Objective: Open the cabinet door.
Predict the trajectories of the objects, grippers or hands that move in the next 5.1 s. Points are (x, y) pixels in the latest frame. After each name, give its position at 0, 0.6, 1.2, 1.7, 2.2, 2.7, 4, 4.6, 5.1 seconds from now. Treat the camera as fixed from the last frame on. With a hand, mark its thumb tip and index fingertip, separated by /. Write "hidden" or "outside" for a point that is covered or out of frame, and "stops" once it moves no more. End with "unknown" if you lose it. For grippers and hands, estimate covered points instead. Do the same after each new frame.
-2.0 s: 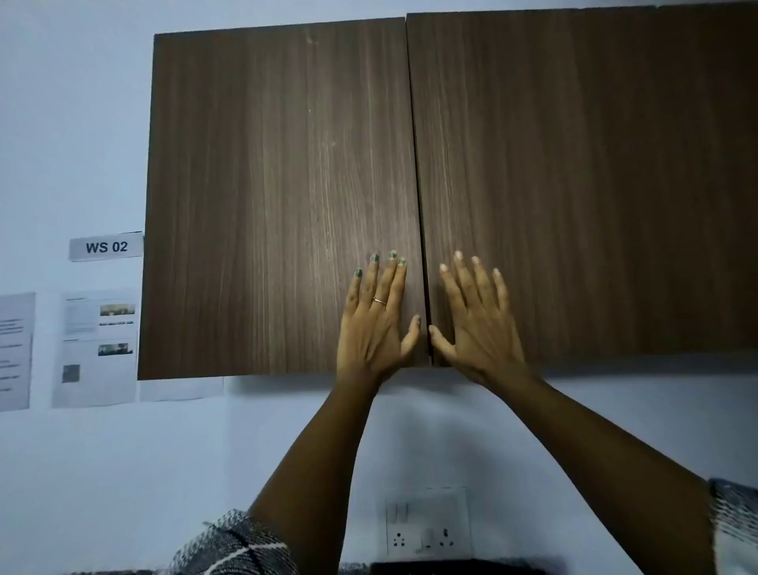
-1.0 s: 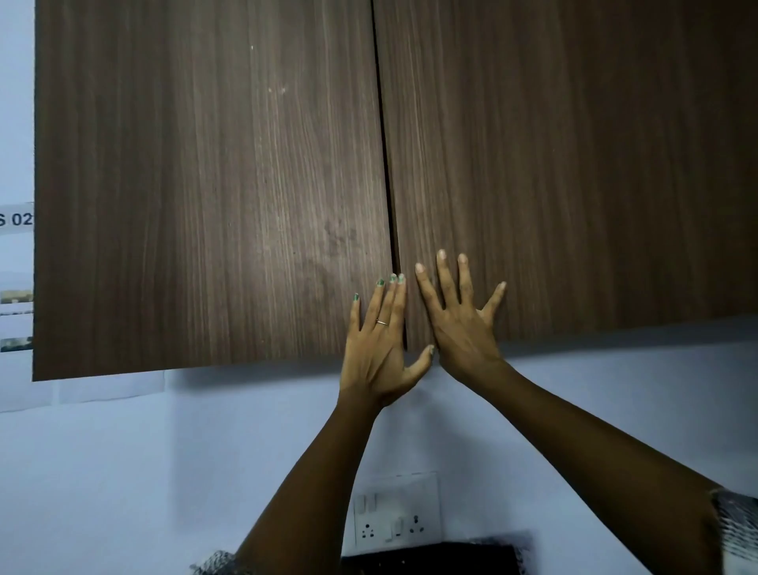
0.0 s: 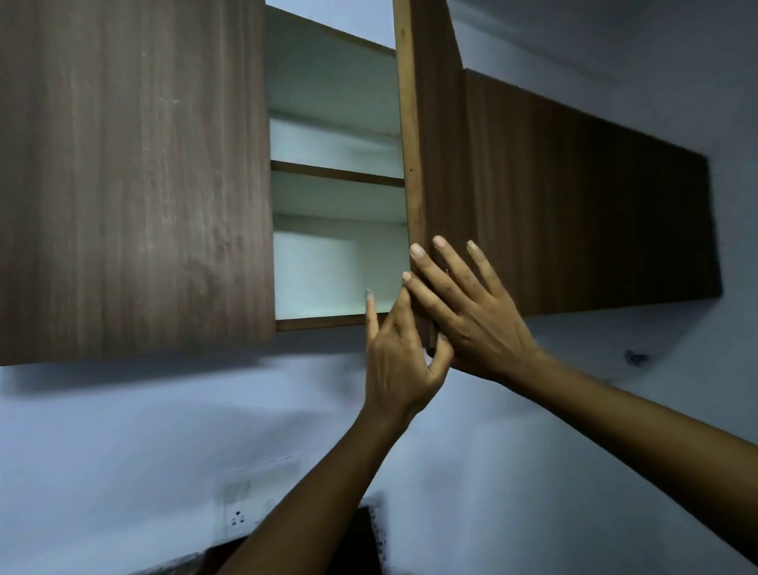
wooden cabinet door: (441, 160) (548, 144) (587, 156) (599, 160) (599, 160) hidden hidden hidden hidden
wooden cabinet door: (130, 154) (130, 154) (130, 154) (130, 154) (130, 154) (153, 171) (44, 84) hidden hidden
left hand: (443, 327)/(407, 278) (676, 329)/(632, 251) outside/(738, 297) (724, 349)/(709, 303) (417, 330)/(421, 301) (285, 330)/(265, 282) (258, 346)/(218, 246) outside unknown
right hand: (418, 318)/(408, 263) (633, 300)/(637, 242) (752, 331)/outside (719, 312)/(723, 286) (430, 326)/(428, 292) (271, 310)/(284, 278) (207, 321)/(240, 266) unknown

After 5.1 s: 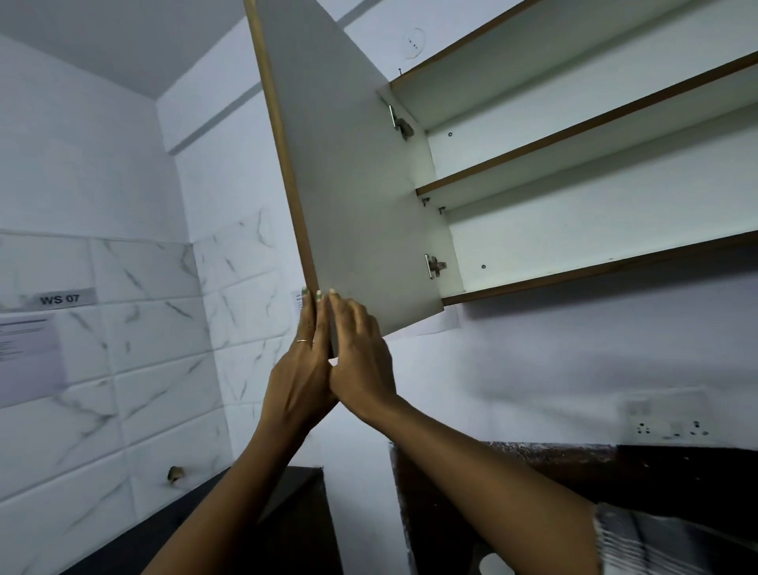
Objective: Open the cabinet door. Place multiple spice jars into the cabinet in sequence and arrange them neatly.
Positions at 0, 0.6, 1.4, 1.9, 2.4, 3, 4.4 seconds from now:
wooden cabinet door: (349, 184) (339, 184) (399, 245) stops
garam masala jar with grey lid: hidden hidden outside outside outside outside (646, 275)
left hand: (342, 359)/(321, 295) (338, 363)/(328, 316) (649, 355)/(629, 320) outside outside outside (644, 246)/(644, 252)
right hand: (335, 346)/(334, 286) (334, 364)/(339, 311) (647, 340)/(642, 334) outside outside outside (663, 266)/(665, 236)

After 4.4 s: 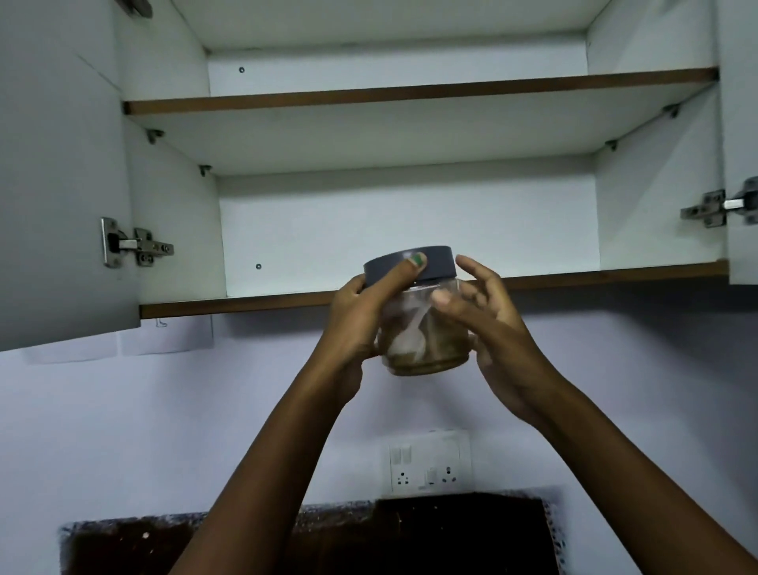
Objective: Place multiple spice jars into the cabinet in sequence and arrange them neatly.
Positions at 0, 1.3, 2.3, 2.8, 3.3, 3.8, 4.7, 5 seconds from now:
garam masala jar with grey lid: (417, 312) (395, 266) (232, 253) (158, 251) (172, 261) (174, 259) hidden hidden
left hand: (421, 264)/(422, 274) (369, 235)/(395, 249) (260, 266)/(209, 234) (184, 263)/(143, 236) (184, 275)/(157, 257) (188, 286)/(157, 268) (369, 555)/(366, 484) outside
right hand: (440, 301)/(449, 256) (381, 316)/(429, 238) (221, 301)/(274, 230) (175, 290)/(201, 232) (187, 314)/(203, 250) (196, 317)/(213, 258) (367, 557)/(358, 507) outside

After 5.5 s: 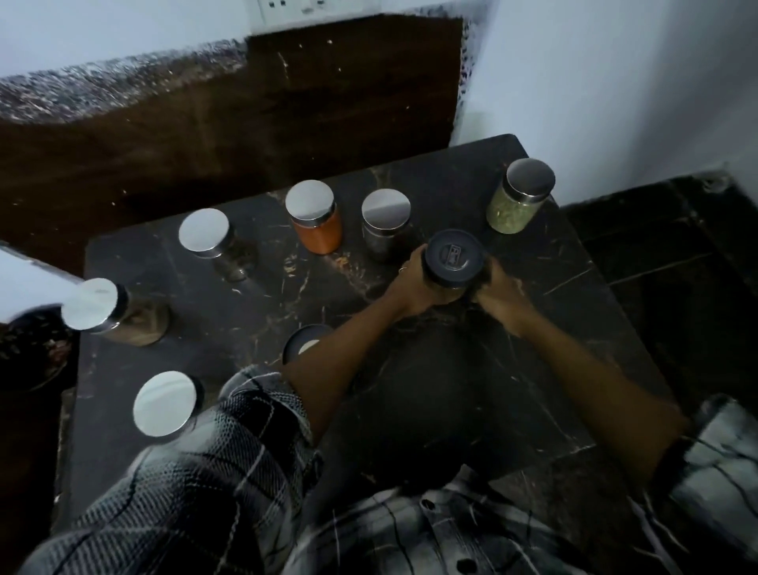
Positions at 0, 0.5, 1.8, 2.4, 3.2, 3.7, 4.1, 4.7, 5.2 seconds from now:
left hand: (465, 301)/(433, 247) (451, 275)/(422, 231) unknown
right hand: (469, 289)/(478, 251) (449, 280)/(464, 244) unknown

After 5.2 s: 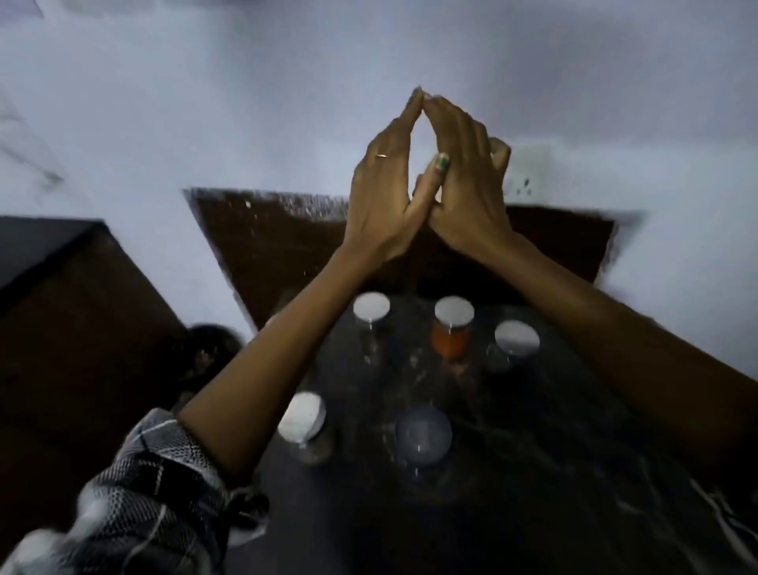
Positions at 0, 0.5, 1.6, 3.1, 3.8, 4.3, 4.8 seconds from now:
black pepper jar with grey lid: (423, 443) (423, 443) (438, 225) outside outside outside outside
left hand: (437, 150)/(415, 97) (407, 424)/(421, 368) (437, 239)/(450, 185) outside outside outside outside
right hand: (415, 173)/(429, 101) (470, 447)/(465, 377) (439, 261)/(468, 225) outside outside outside outside

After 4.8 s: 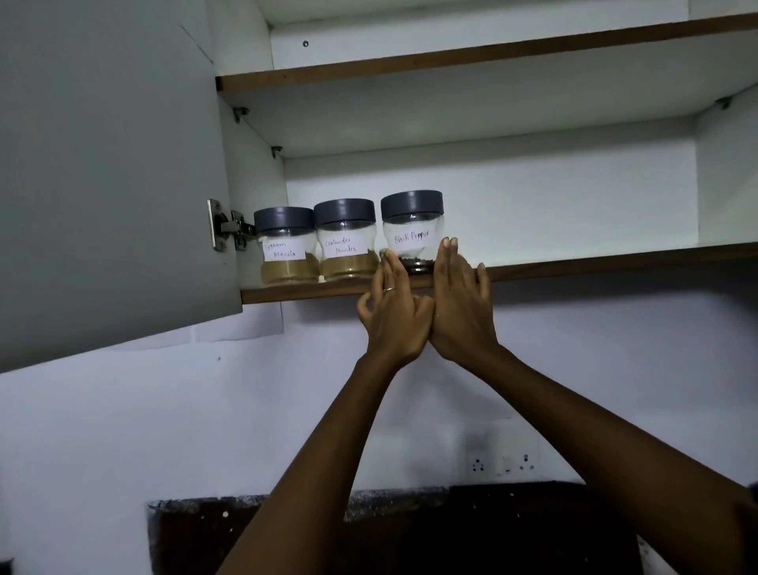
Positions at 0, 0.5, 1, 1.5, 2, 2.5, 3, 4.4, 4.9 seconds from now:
cinnamon jar with steel lid: hidden outside outside outside outside outside (537, 368) (549, 233) (504, 224)
left hand: (419, 293)/(389, 246) (443, 430)/(431, 381) outside outside outside outside/(429, 542) (554, 365)/(509, 362) (567, 288)/(492, 225) (533, 286)/(479, 243)
right hand: (414, 296)/(446, 239) (438, 436)/(423, 393) outside outside outside outside/(474, 507) (476, 444)/(576, 331) (497, 287)/(572, 209) (472, 265)/(533, 208)

